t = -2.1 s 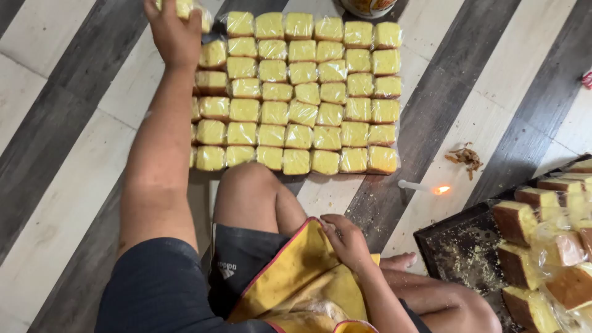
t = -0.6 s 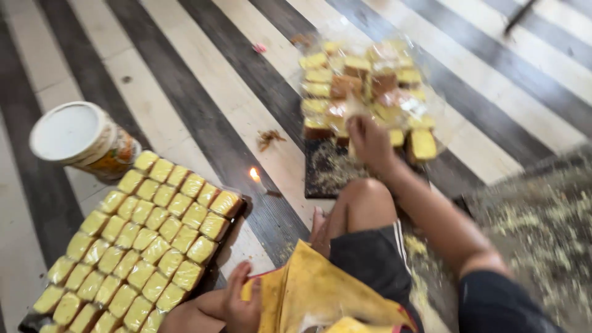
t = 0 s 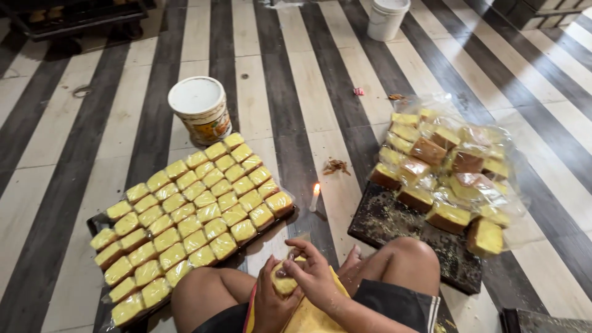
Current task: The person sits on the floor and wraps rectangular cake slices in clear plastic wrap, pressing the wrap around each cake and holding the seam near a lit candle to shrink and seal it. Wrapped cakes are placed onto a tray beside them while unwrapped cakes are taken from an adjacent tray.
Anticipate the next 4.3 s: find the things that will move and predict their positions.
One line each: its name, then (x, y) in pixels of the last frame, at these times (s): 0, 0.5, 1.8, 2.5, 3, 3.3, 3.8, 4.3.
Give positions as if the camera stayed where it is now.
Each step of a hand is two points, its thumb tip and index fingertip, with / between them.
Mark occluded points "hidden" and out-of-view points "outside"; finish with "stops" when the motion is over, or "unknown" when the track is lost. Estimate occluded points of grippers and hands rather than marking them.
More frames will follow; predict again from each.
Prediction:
yellow cake slice in clear wrap: (285, 278) (296, 285) (272, 278) (291, 230) (291, 229) (266, 242) (259, 268) (51, 207)
left hand: (300, 285)/(270, 256) (288, 285)/(282, 267) (265, 252)/(267, 254) (258, 258)/(256, 253) (271, 255)/(266, 249) (281, 254)/(247, 233) (266, 279)/(248, 248) (91, 217)/(49, 213)
right hand: (291, 260)/(290, 242) (307, 255)/(297, 265) (270, 273)/(273, 271) (297, 209)/(291, 218) (295, 211)/(289, 220) (277, 238)/(272, 236) (277, 257)/(267, 267) (269, 263)/(262, 264)

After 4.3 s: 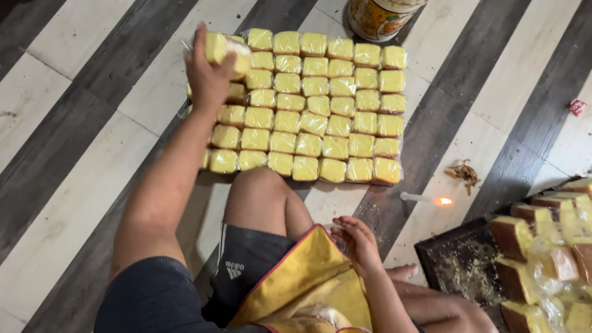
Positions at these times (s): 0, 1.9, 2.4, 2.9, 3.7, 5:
yellow cake slice in clear wrap: (228, 54) (246, 66) stops
yellow cake slice in clear wrap: (561, 264) outside outside outside (352, 238) (359, 251)
right hand: (350, 225)/(343, 219) (581, 270)/outside (579, 242)/outside outside (442, 281)/(453, 269) (400, 251)/(383, 242)

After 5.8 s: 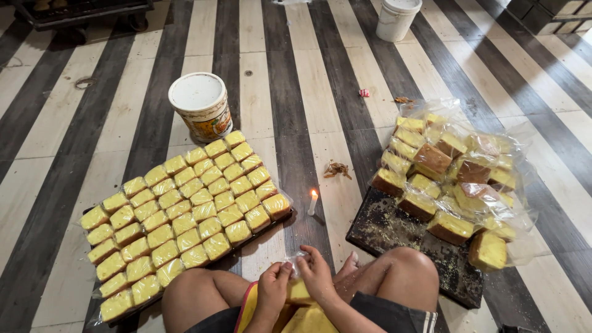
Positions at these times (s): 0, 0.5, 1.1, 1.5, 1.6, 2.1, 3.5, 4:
yellow cake slice in clear wrap: (298, 290) (293, 282) (307, 238) (304, 237) (300, 235) (271, 256) (83, 198) (113, 205)
left hand: (289, 263)/(294, 270) (284, 249)/(285, 251) (305, 217)/(302, 221) (302, 217)/(294, 218) (299, 222)/(287, 218) (280, 277)/(271, 245) (89, 203)/(67, 195) (118, 209)/(111, 196)
right hand: (301, 255)/(299, 249) (291, 267)/(292, 268) (310, 216)/(304, 224) (307, 215)/(301, 223) (306, 218)/(301, 223) (283, 247)/(283, 262) (104, 235)/(113, 209) (105, 247)/(113, 226)

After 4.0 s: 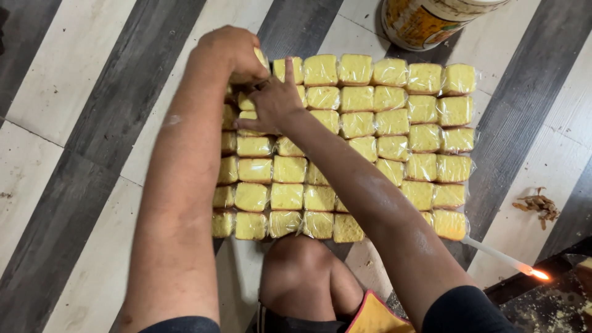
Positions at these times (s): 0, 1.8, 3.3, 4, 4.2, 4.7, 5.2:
yellow cake slice in clear wrap: (257, 63) hidden hidden (280, 65) stops
yellow cake slice in clear wrap: (551, 278) (551, 278) (380, 276) (345, 234) (353, 229) (336, 235) (338, 221)
left hand: (263, 78)/(257, 44) (312, 210)/(318, 194) outside/(432, 321) (407, 251)/(401, 256) (420, 284)/(411, 280) (403, 264)/(402, 267) (407, 240)/(405, 239)
right hand: (233, 125)/(244, 91) outside outside (453, 284)/(432, 276) (454, 282)/(431, 273) (433, 264)/(427, 248) (417, 275)/(409, 268)

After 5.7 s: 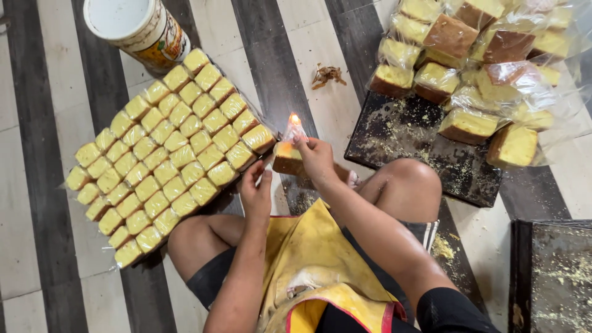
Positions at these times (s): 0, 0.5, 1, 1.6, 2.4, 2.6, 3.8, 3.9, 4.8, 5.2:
yellow cake slice in clear wrap: (290, 158) (284, 163) (263, 207) (240, 222) (84, 151) stops
left hand: (268, 171)/(262, 162) (274, 188)/(261, 176) (270, 226)/(251, 205) (239, 241)/(210, 211) (95, 157)/(74, 142) (106, 153)/(91, 149) (112, 184)/(99, 180) (105, 185)/(103, 178) (105, 215)/(123, 202) (84, 188)/(102, 177)
right hand: (295, 137)/(293, 143) (292, 147)/(291, 151) (268, 195)/(277, 213) (252, 228)/(238, 203) (205, 230)/(194, 226) (204, 233)/(195, 229) (202, 228)/(193, 227) (203, 226)/(195, 225) (201, 222)/(198, 221) (203, 220)/(200, 221)

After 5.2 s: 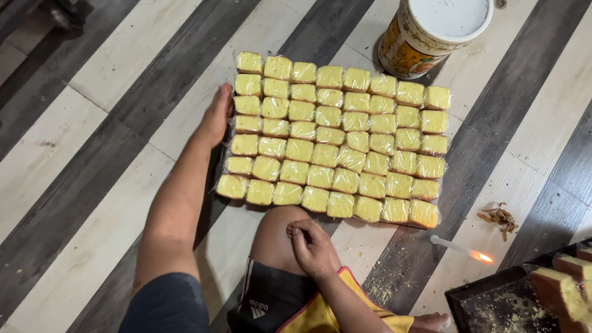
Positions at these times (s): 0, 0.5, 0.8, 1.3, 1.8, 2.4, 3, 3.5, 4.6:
left hand: (225, 87)/(238, 84) (243, 100)/(243, 98) (225, 168)/(226, 161) (296, 235)/(290, 213) outside outside (363, 306)/(365, 285) (370, 273)/(369, 271) (405, 263)/(403, 262)
right hand: (296, 229)/(293, 226) (291, 231)/(288, 228) (289, 236)/(285, 232) outside outside outside (386, 310)/(402, 290) (409, 297)/(395, 285) (400, 285)/(394, 279)

